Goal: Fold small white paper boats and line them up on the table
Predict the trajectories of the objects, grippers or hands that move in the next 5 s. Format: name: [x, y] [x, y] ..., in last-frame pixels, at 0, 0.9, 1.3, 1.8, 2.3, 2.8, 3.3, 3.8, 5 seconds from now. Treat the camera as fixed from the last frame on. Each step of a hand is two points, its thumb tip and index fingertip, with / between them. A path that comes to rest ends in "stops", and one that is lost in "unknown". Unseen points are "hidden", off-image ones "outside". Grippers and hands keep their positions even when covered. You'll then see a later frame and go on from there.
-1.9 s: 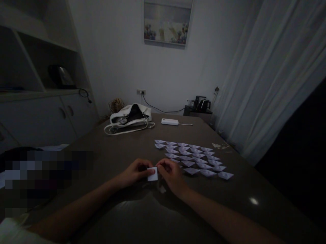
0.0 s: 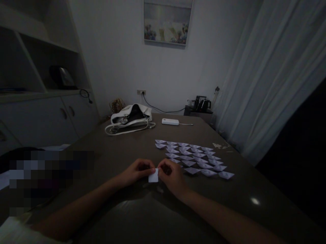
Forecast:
small folded white paper: [154, 176] [153, 175] [154, 175] [152, 175] [152, 175] [152, 176] [150, 172] [157, 161] [159, 162]
left hand: [157, 170]/[154, 174] [156, 170]/[154, 173] [156, 171]/[154, 174] [156, 169]/[153, 172] [156, 169]/[153, 172] [157, 169]/[154, 172] [156, 165]/[152, 168] [156, 167]/[153, 171] [155, 164]/[156, 161]
right hand: [159, 169]/[159, 171] [158, 169]/[157, 171] [159, 169]/[159, 171] [158, 168]/[158, 171] [157, 168]/[158, 171] [157, 168]/[158, 172] [153, 172]/[157, 181] [158, 164]/[160, 171] [156, 164]/[157, 183]

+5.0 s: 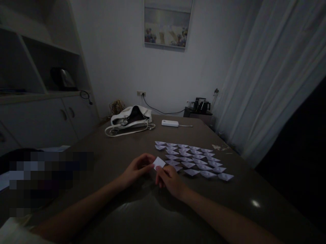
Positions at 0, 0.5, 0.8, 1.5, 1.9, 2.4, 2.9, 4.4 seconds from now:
small folded white paper: [159, 163] [158, 163] [156, 162] [156, 162] [156, 163] [156, 165] [156, 166] [157, 172]
right hand: [156, 166]/[156, 185] [158, 164]/[155, 181] [160, 164]/[160, 158] [160, 164]/[160, 160] [160, 164]/[160, 161] [160, 164]/[160, 164] [160, 164]/[161, 167] [160, 166]/[162, 170]

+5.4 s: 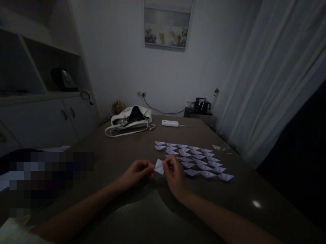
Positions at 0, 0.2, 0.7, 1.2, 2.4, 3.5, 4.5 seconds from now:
small folded white paper: [159, 167] [159, 167] [159, 168] [159, 168] [155, 174] [155, 173] [153, 175]
right hand: [164, 162]/[165, 166] [164, 162]/[165, 166] [163, 163]/[165, 167] [164, 162]/[165, 166] [159, 166]/[158, 166] [160, 165]/[160, 171] [156, 168]/[158, 176]

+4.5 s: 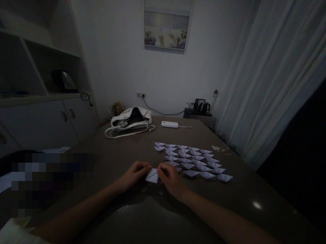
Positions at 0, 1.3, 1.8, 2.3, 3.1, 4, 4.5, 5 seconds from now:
left hand: [154, 166]/[148, 175] [154, 168]/[149, 177] [155, 169]/[150, 177] [155, 167]/[150, 176] [155, 169]/[152, 177] [157, 173]/[155, 177] stops

